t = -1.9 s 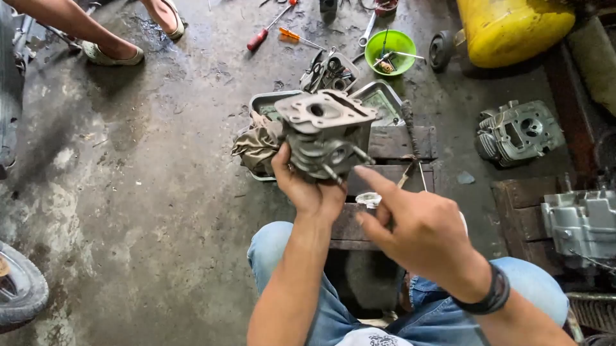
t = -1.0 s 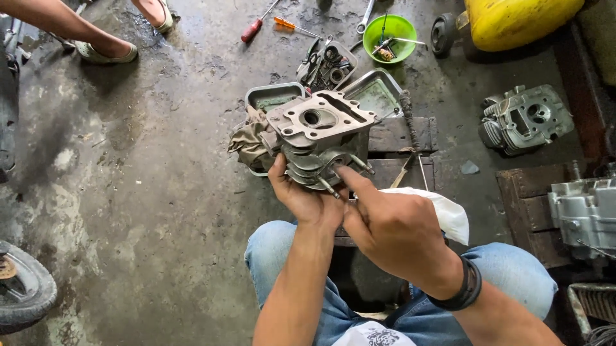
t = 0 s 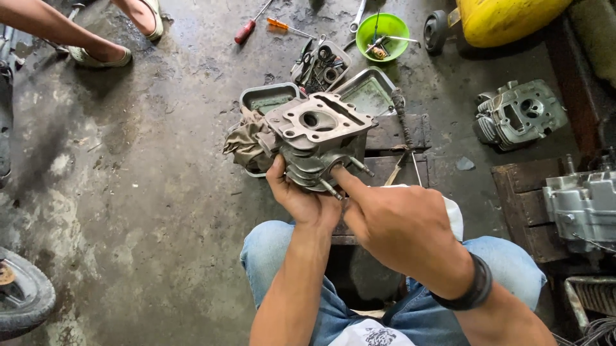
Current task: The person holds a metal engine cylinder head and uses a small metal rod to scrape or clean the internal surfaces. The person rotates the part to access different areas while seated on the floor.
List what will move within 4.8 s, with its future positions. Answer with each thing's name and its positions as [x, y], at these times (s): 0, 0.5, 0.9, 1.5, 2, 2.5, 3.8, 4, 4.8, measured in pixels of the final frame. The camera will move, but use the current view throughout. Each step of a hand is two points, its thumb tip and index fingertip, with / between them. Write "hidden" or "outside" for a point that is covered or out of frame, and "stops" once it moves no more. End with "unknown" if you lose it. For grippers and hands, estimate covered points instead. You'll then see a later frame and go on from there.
left hand: [277, 160]/[298, 131] [271, 159]/[293, 130] [273, 156]/[287, 127] [278, 160]/[265, 137] [282, 153]/[263, 142] [282, 139]/[256, 132] [291, 152]/[264, 140] [280, 157]/[257, 145] [272, 156]/[258, 138]
right hand: [363, 200]/[337, 166] [353, 224]/[324, 171] [351, 211]/[326, 169] [354, 200]/[338, 163] [361, 183]/[341, 160] [358, 190]/[337, 161] [346, 214]/[330, 161] [353, 218]/[331, 167] [345, 221]/[325, 167]

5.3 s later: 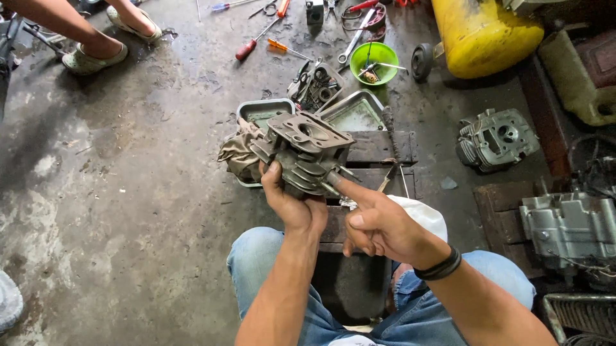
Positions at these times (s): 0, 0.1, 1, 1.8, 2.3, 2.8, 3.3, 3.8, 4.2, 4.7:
left hand: [274, 163]/[264, 144] [277, 164]/[269, 143] [283, 168]/[281, 150] [272, 160]/[271, 148] [271, 164]/[269, 151] [280, 165]/[268, 149] [283, 160]/[261, 151] [279, 165]/[265, 153] [275, 167]/[266, 151] [274, 165]/[270, 145]
right hand: [354, 222]/[323, 179] [353, 220]/[322, 177] [356, 223]/[319, 187] [376, 193]/[324, 177] [359, 207]/[324, 178] [343, 206]/[334, 171] [355, 207]/[331, 177] [335, 227]/[329, 174] [336, 231]/[328, 175] [337, 221]/[319, 176]

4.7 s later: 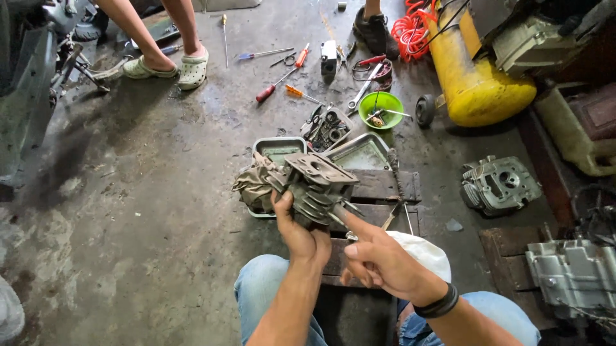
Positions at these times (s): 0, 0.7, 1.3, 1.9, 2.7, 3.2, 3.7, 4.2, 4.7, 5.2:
left hand: [288, 195]/[286, 177] [291, 199]/[284, 176] [295, 194]/[290, 178] [291, 196]/[287, 175] [275, 210]/[296, 189] [287, 208]/[283, 179] [293, 196]/[270, 179] [304, 192]/[276, 176] [307, 192]/[279, 175] [319, 190]/[284, 175]
right hand: [345, 250]/[329, 207] [357, 250]/[330, 210] [378, 222]/[334, 201] [380, 220]/[331, 205] [347, 285]/[317, 229] [346, 254]/[340, 220] [352, 243]/[339, 210] [355, 239]/[344, 209] [355, 240]/[346, 216] [361, 236]/[350, 218]

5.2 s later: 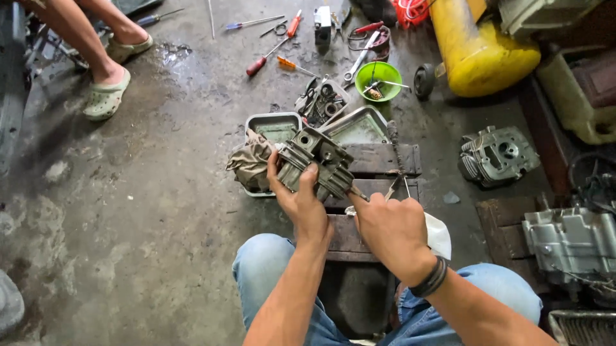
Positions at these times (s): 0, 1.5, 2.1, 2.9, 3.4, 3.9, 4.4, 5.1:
left hand: [317, 165]/[280, 150] [314, 161]/[277, 149] [301, 168]/[272, 153] [287, 174]/[275, 150] [278, 177]/[286, 149] [281, 176]/[290, 148] [281, 183]/[287, 152] [292, 178]/[271, 158]
right hand: [361, 211]/[350, 194] [362, 217]/[346, 193] [352, 215]/[343, 184] [351, 243]/[333, 189] [354, 248]/[323, 186] [355, 237]/[324, 187] [365, 227]/[324, 188] [359, 215]/[342, 183]

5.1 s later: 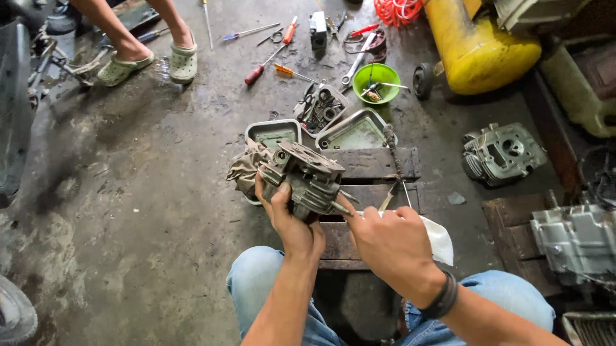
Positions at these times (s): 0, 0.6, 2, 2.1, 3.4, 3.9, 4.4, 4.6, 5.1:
left hand: [283, 189]/[264, 169] [302, 169]/[273, 162] [306, 172]/[277, 166] [306, 171]/[276, 165] [308, 170]/[279, 164] [321, 169]/[293, 160] [323, 170]/[293, 162] [315, 174]/[292, 163] [317, 170]/[289, 162]
right hand: [355, 222]/[336, 191] [377, 208]/[336, 190] [377, 214]/[342, 191] [375, 213]/[340, 189] [375, 216]/[341, 192] [356, 209]/[367, 202] [379, 213]/[357, 197] [384, 215]/[353, 191] [381, 219]/[354, 201]

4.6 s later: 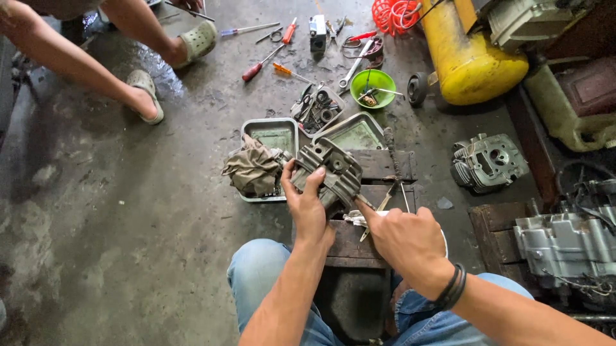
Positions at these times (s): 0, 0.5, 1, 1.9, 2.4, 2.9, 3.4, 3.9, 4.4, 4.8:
left hand: [322, 171]/[297, 159] [324, 167]/[294, 159] [322, 168]/[289, 159] [290, 172]/[276, 165] [291, 173]/[277, 166] [285, 178]/[291, 173] [278, 174]/[292, 165] [283, 173]/[274, 168] [280, 172]/[298, 165] [272, 177]/[295, 159]
right hand: [383, 215]/[354, 190] [382, 219]/[355, 200] [376, 217]/[351, 196] [381, 225]/[359, 196] [401, 222]/[374, 178] [412, 220]/[394, 160] [395, 209]/[393, 156] [387, 212]/[377, 175] [387, 211]/[378, 172] [392, 206]/[386, 169]

